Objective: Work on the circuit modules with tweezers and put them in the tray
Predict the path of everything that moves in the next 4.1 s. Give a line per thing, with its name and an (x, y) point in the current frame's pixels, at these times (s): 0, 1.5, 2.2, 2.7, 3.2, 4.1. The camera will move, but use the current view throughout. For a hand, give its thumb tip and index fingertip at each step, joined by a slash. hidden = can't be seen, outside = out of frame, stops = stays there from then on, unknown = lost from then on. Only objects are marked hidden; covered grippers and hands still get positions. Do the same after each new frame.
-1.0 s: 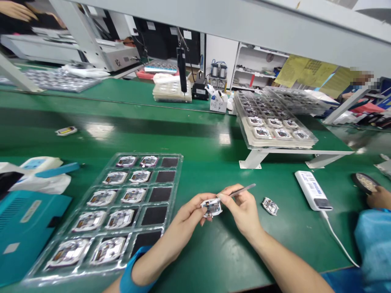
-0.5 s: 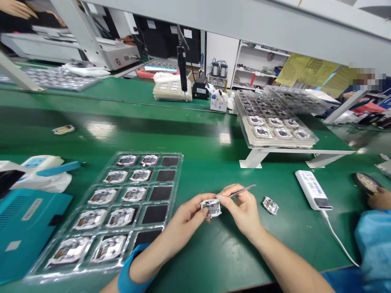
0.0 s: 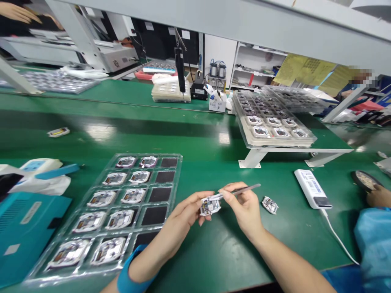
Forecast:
metal tweezers: (237, 191) (239, 192) (234, 204) (236, 212) (234, 203) (236, 197)
white circuit module: (210, 206) (209, 207) (204, 212) (202, 214) (203, 213) (206, 209)
left hand: (208, 199)/(215, 195) (206, 198)/(213, 197) (210, 197)/(213, 201) (210, 199)/(211, 203) (212, 200)/(213, 204) (211, 200)/(214, 201)
right hand: (223, 192)/(224, 192) (223, 193)/(225, 193) (216, 206)/(217, 207) (215, 210)/(215, 214) (217, 203)/(217, 205) (219, 199)/(220, 200)

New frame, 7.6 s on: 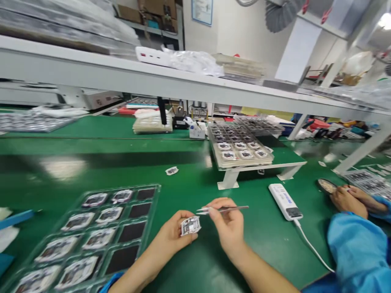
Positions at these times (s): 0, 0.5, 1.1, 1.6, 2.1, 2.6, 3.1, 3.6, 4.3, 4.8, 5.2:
metal tweezers: (224, 209) (208, 217) (208, 212) (209, 211) (210, 210) (209, 211) (208, 218) (207, 215) (208, 213) stops
white circuit module: (190, 225) (180, 227) (179, 233) (182, 231) (182, 231) (182, 231) (180, 231) (184, 232) stops
left hand: (196, 233)/(194, 219) (179, 226)/(188, 217) (183, 224)/(190, 224) (185, 232)/(191, 224) (186, 233)/(192, 224) (186, 231)/(192, 224) (187, 223)/(190, 225) (184, 221)/(192, 226) (185, 228)/(193, 223) (185, 234)/(194, 224) (184, 234)/(194, 225)
right hand: (210, 209)/(211, 210) (193, 221)/(195, 220) (193, 216)/(196, 220) (194, 214)/(198, 217) (195, 214)/(198, 217) (193, 215)/(197, 219) (192, 221)/(192, 224) (190, 221)/(191, 223) (194, 216)/(196, 219) stops

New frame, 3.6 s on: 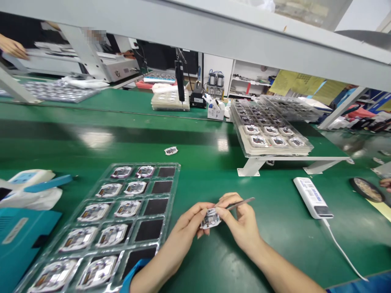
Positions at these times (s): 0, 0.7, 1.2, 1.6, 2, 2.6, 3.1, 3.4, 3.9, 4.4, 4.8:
metal tweezers: (235, 205) (236, 202) (236, 201) (236, 201) (237, 202) (237, 205) (239, 222) (242, 235) (239, 224) (236, 212) (236, 208)
white circuit module: (210, 218) (211, 217) (212, 218) (211, 218) (210, 219) (209, 220) (204, 223) (203, 225) stops
left hand: (210, 207)/(216, 211) (211, 214)/(217, 209) (211, 220)/(218, 211) (210, 220)/(219, 211) (211, 219)/(218, 210) (209, 207)/(214, 209) (211, 209)/(212, 213) (210, 208)/(211, 216) (210, 210)/(212, 217) (212, 210)/(213, 219) (212, 210)/(211, 222)
right hand: (217, 208)/(218, 210) (221, 203)/(222, 206) (220, 203)/(223, 207) (221, 203)/(223, 206) (220, 207)/(222, 208) (220, 207)/(224, 206) (217, 222)/(218, 224) (217, 230)/(214, 235) (216, 223)/(216, 227) (217, 215)/(218, 217) (218, 213)/(220, 213)

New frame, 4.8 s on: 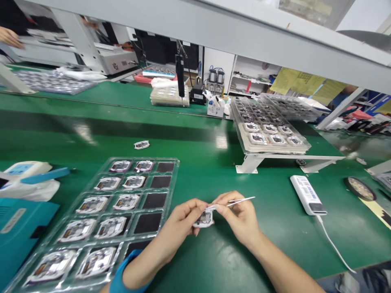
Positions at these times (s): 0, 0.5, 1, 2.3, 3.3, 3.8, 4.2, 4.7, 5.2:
metal tweezers: (234, 203) (233, 206) (236, 204) (235, 210) (240, 217) (251, 211) (239, 213) (238, 204) (234, 205)
white circuit module: (203, 218) (204, 219) (204, 215) (205, 210) (184, 147) stops
white circuit module: hidden (242, 158) (242, 158) (242, 158) (236, 157) (232, 164) (213, 203) (203, 207) (206, 215)
left hand: (211, 204)/(209, 216) (211, 204)/(209, 216) (210, 208)/(213, 209) (212, 215)/(214, 204) (234, 159)/(229, 153) (233, 168)/(227, 162) (214, 212)/(211, 190) (208, 206)/(210, 194) (213, 213)/(214, 206)
right hand: (216, 207)/(218, 207) (215, 210)/(217, 211) (218, 204)/(219, 206) (218, 208)/(216, 211) (225, 211)/(223, 212) (236, 204)/(235, 207) (219, 210)/(220, 212) (220, 203)/(220, 204) (216, 206)/(215, 209)

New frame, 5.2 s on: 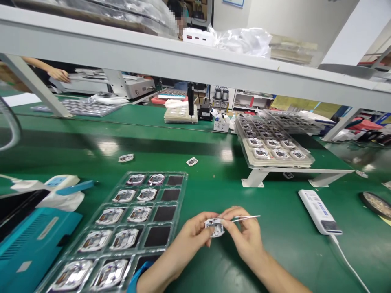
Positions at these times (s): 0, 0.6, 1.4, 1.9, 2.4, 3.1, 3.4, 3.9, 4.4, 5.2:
metal tweezers: (241, 219) (243, 211) (243, 208) (242, 207) (244, 209) (242, 213) (244, 212) (239, 210) stops
left hand: (221, 226)/(221, 220) (215, 219)/(219, 216) (221, 224)/(220, 214) (221, 226)/(222, 214) (220, 228)/(221, 214) (220, 217)/(219, 216) (213, 214)/(217, 215) (215, 218)/(219, 218) (216, 222)/(221, 219) (217, 227)/(222, 219)
right hand: (223, 219)/(222, 222) (228, 213)/(230, 213) (227, 209)/(229, 210) (226, 210)/(230, 211) (227, 212)/(229, 213) (225, 215)/(226, 216) (227, 213)/(228, 214) (222, 214)/(225, 216) (224, 211)/(227, 213) (224, 212)/(227, 214)

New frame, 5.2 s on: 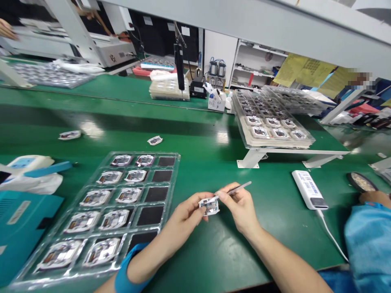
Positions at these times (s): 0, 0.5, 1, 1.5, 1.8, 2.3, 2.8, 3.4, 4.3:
metal tweezers: (233, 190) (234, 191) (234, 192) (236, 194) (234, 199) (237, 216) (232, 205) stops
white circuit module: (209, 206) (208, 204) (207, 205) (207, 207) (205, 210) (203, 212) (204, 213) (203, 211) (204, 206)
left hand: (210, 207)/(216, 199) (210, 205)/(214, 197) (210, 203)/(214, 197) (206, 194)/(210, 199) (209, 196)/(208, 205) (210, 198)/(207, 207) (209, 199)/(209, 208) (209, 197)/(207, 207) (209, 198)/(208, 200)
right hand: (217, 192)/(221, 194) (218, 194)/(220, 196) (218, 195)/(221, 196) (218, 195)/(220, 193) (215, 201)/(219, 201) (216, 213)/(214, 216) (214, 206)/(214, 208) (215, 202)/(216, 206) (216, 203)/(216, 204)

